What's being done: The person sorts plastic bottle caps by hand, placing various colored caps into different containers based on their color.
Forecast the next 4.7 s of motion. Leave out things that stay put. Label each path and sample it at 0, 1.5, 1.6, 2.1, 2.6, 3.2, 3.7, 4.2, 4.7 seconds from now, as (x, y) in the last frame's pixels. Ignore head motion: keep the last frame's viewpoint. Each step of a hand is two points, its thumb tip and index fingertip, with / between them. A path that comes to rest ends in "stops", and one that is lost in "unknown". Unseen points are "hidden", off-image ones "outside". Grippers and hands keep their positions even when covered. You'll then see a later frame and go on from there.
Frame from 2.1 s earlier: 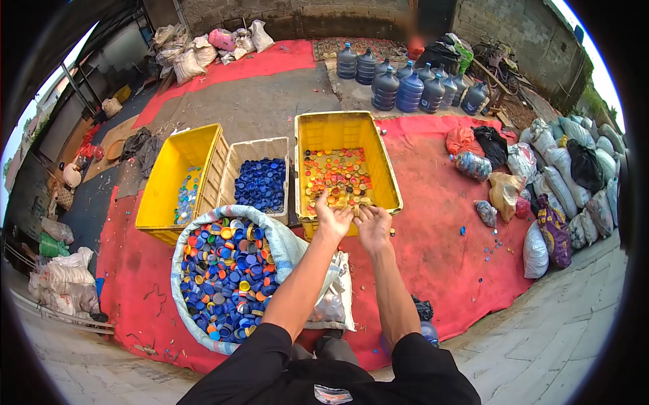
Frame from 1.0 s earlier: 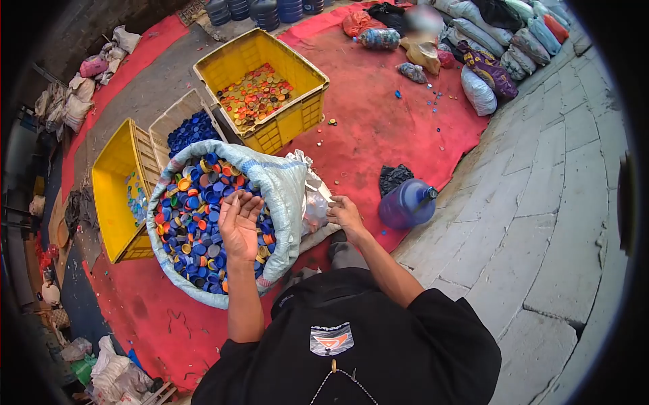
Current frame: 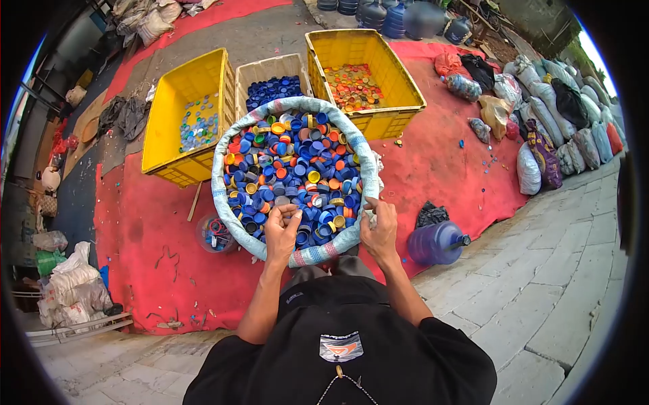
small white bottle cap: hidden (362, 192) (367, 196) (377, 196) hidden hidden (339, 197) (343, 196) (344, 200)
white bottle cap: hidden hidden hidden hidden (300, 186) (257, 221) (268, 221) (275, 216) (337, 189)
left hand: (300, 213)/(295, 208) (301, 190)/(297, 183) (307, 186)/(301, 182) (316, 183)/(299, 173) (308, 184)/(291, 178) (245, 215)/(250, 209) (259, 211)/(264, 205) (267, 205)/(271, 200) (273, 136)/(272, 140)
right hand: (366, 215)/(368, 199) (369, 178)/(358, 173) (376, 180)/(365, 177) (378, 179)/(374, 176) (350, 170)/(348, 165) (345, 179)/(342, 174) (341, 203)/(339, 189) (340, 209)/(338, 191) (348, 176)/(330, 178)

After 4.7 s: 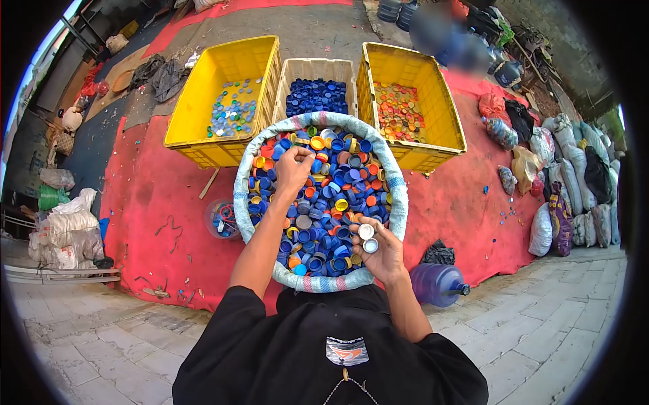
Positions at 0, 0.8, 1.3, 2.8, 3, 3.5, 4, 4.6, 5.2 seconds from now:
small white bottle cap: (370, 245) (389, 245) (355, 243) hidden hidden hidden hidden hidden hidden
white bottle cap: (366, 232) (386, 231) (348, 230) hidden hidden hidden hidden hidden hidden
large white bottle cap: hidden (317, 145) (314, 212) (181, 103) hidden hidden hidden hidden hidden
left hand: (312, 154)/(310, 157) (315, 148)/(312, 144) (314, 220)/(307, 208) (180, 112)/(191, 109) (253, 157)/(255, 156) (281, 159)/(258, 158) (294, 150)/(271, 143) (308, 198)/(299, 179) (285, 143)/(265, 156)
right hand: (381, 223)/(362, 218) (390, 231)/(380, 219) (352, 229)/(340, 220) (255, 98)/(259, 88) (321, 127)/(323, 115) (355, 155)/(364, 147) (315, 140)/(335, 138) (328, 195)/(328, 179) (297, 138)/(315, 126)

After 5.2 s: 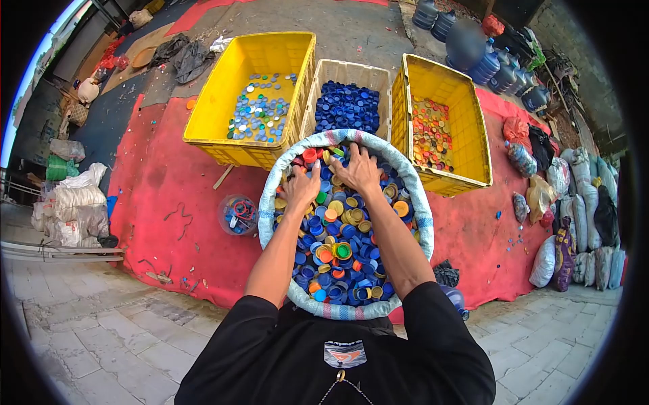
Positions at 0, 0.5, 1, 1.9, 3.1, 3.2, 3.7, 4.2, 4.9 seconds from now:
left hand: (320, 163)/(295, 171) (324, 168)/(297, 161) (329, 190)/(321, 172) (322, 167)/(295, 174) (336, 190)/(332, 177) (342, 224)/(334, 199) (344, 282)/(350, 254) (332, 275)/(317, 245) (311, 278)/(303, 259)
right hand: (334, 161)/(353, 148) (335, 157)/(338, 160) (343, 186)/(335, 186) (355, 159)/(383, 144) (351, 191)/(342, 184) (357, 225)/(349, 206) (365, 281)/(364, 262) (380, 273)/(386, 261) (341, 297)/(340, 280)

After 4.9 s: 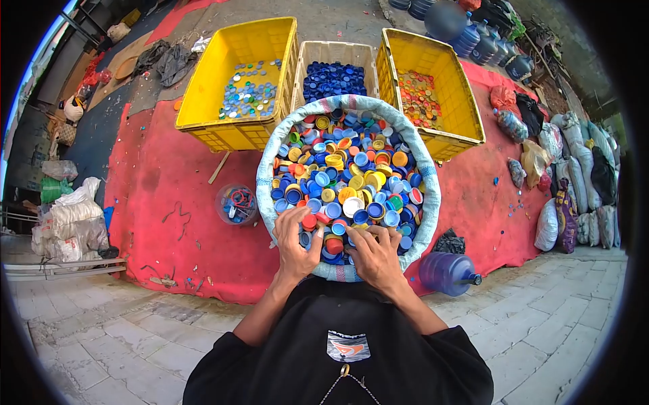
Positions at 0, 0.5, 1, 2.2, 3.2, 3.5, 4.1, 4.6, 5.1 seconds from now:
light blue bottle cap: hidden (368, 236) (415, 240) (415, 233) (411, 231) (402, 229) (295, 169) hidden hidden
light blue bottle cap: (391, 218) (391, 218) (391, 218) (391, 218) (411, 213) (402, 212) (289, 154) hidden hidden
light blue bottle cap: (333, 210) (333, 210) (333, 210) (333, 210) (329, 209) (322, 197) (246, 167) hidden hidden
pale blue bottle cap: hidden hidden hidden (310, 224) (308, 211) (307, 206) (251, 180) hidden hidden
left hand: (320, 232)/(308, 210) (337, 240)/(324, 214) (342, 236)/(328, 221) (310, 223)/(301, 213) (337, 214)/(322, 196) (327, 197)/(320, 189) (229, 157)/(251, 151) (179, 99)/(202, 102) (328, 221)/(327, 184)
right hand: (353, 251)/(350, 229) (368, 245)/(372, 226) (416, 228)/(414, 221) (396, 226)/(408, 211) (430, 212)/(410, 197) (418, 213)/(400, 197) (306, 145)/(286, 144) (324, 50)/(326, 53) (402, 226)/(411, 207)

